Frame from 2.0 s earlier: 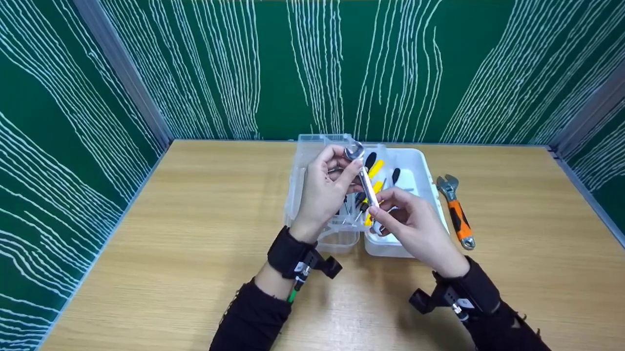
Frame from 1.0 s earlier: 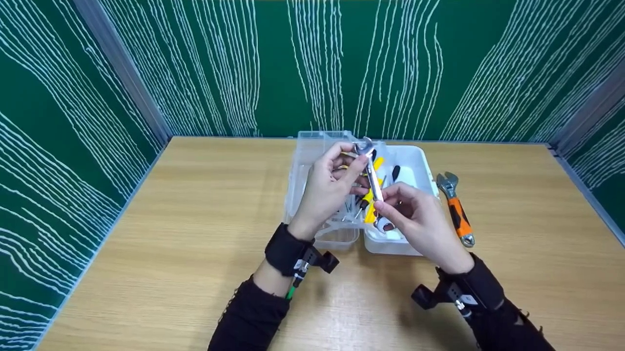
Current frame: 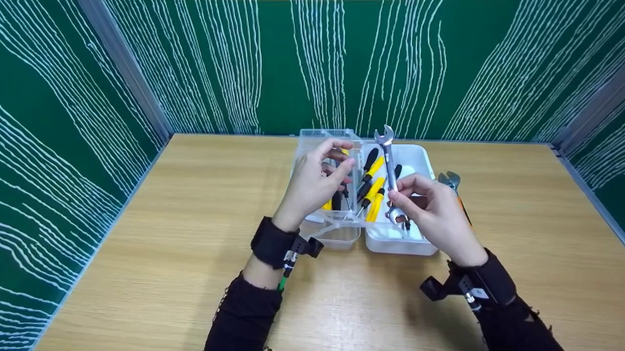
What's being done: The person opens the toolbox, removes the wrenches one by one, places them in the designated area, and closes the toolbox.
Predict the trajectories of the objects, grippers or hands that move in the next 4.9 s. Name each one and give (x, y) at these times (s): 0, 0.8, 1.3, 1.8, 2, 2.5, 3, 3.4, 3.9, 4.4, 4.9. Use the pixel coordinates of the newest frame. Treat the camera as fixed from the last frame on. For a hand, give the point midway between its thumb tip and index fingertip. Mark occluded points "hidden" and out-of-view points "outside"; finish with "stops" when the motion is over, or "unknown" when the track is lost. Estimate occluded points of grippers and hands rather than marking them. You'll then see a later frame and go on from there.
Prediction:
silver open-ended wrench: (391, 175) (409, 167) (439, 168) (460, 170) (466, 172) (478, 178) (483, 187) (483, 192) (479, 200) (476, 203) (475, 208)
left hand: (366, 154) (342, 147) (335, 145) (335, 148) (334, 148) (330, 147) (326, 148) (322, 148) stops
right hand: (403, 193) (420, 187) (449, 184) (470, 184) (474, 185) (486, 191) (492, 197) (492, 201) (491, 209) (489, 211) (491, 217)

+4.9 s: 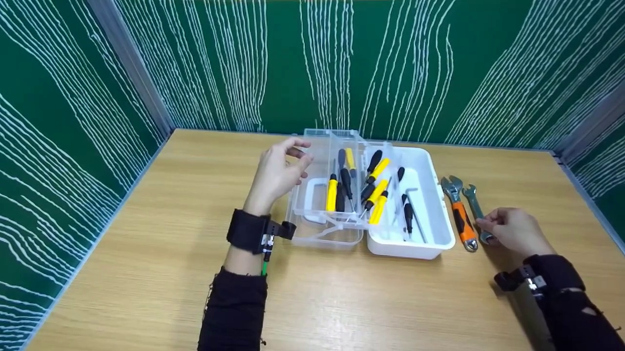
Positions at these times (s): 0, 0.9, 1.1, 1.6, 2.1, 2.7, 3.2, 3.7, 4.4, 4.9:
white plastic toolbox with clear lid: (387, 199) (387, 199) (387, 199) (387, 199) (387, 199) (387, 199) (387, 200) (379, 200) (365, 200) (365, 201)
left hand: (324, 149) (325, 150) (325, 150) (323, 148) (316, 152) (299, 175) (302, 200) (296, 214) (280, 211) (277, 204)
right hand: (492, 223) (496, 227) (495, 228) (494, 223) (467, 203) (451, 202) (451, 203) (442, 204) (427, 207) (424, 209)

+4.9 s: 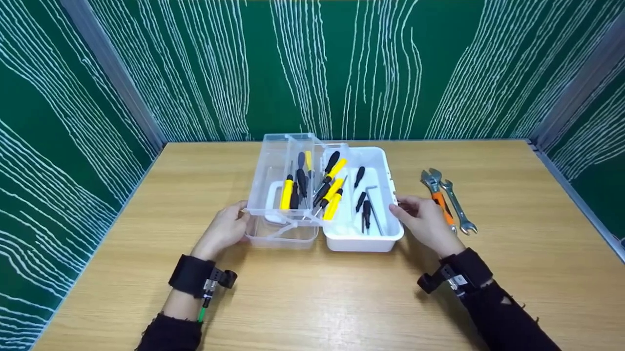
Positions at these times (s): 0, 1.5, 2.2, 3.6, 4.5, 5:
white plastic toolbox with clear lid: (346, 196) (347, 194) (350, 194) (354, 193) stops
left hand: (263, 205) (267, 179) (282, 169) (316, 167) (334, 170) (343, 171)

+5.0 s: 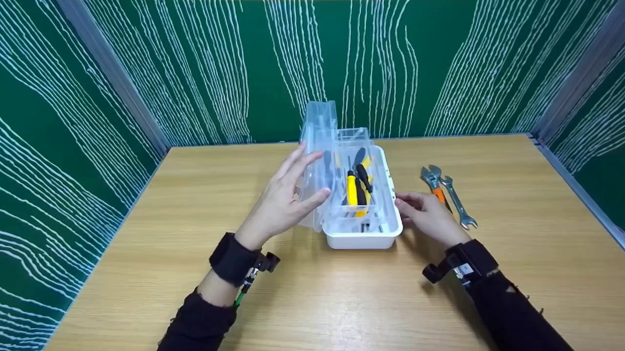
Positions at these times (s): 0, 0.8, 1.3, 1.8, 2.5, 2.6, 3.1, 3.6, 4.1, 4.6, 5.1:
left hand: (339, 170) (357, 173) (372, 177) (387, 183) (399, 189) (400, 190) (406, 197) (412, 203) (411, 208) (411, 205) (366, 174)

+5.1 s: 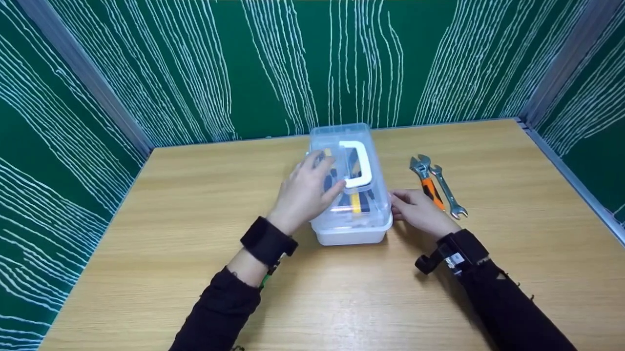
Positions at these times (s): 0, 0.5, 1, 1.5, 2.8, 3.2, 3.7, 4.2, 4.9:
right hand: (397, 194) (394, 194) (400, 189) (408, 178) (396, 163) (396, 169) stops

